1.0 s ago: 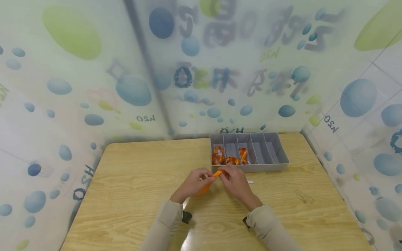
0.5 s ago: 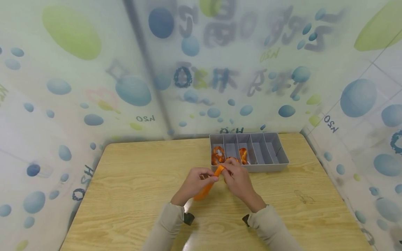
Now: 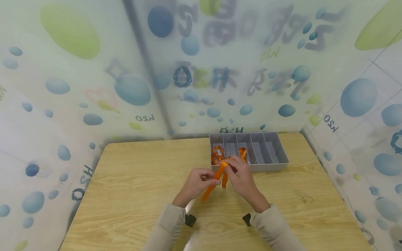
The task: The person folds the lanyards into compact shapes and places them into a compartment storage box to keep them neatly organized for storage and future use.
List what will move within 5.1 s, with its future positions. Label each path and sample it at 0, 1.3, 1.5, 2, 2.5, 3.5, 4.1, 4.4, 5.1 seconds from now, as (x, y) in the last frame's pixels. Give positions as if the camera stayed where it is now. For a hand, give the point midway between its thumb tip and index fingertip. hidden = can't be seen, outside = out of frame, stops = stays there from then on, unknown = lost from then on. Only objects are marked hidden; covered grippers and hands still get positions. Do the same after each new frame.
orange lanyard: (217, 177) (219, 181) (219, 179) (212, 180) (210, 180) (214, 178) (212, 180) (211, 180) (217, 179)
left hand: (216, 180) (220, 185) (220, 184) (209, 172) (208, 165) (212, 167) (211, 165) (211, 165) (213, 171)
right hand: (218, 165) (215, 167) (214, 169) (210, 178) (207, 178) (209, 187) (206, 189) (205, 190) (213, 185)

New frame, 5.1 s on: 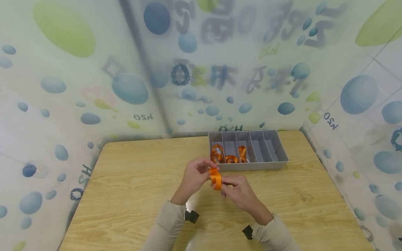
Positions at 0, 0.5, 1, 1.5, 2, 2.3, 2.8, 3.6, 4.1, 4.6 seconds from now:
orange lanyard: (215, 178) (218, 175) (218, 176) (224, 172) (229, 168) (232, 165) (245, 156) (261, 152) stops
right hand: (211, 185) (214, 178) (212, 178) (219, 173) (224, 168) (229, 166) (242, 159) (257, 155) stops

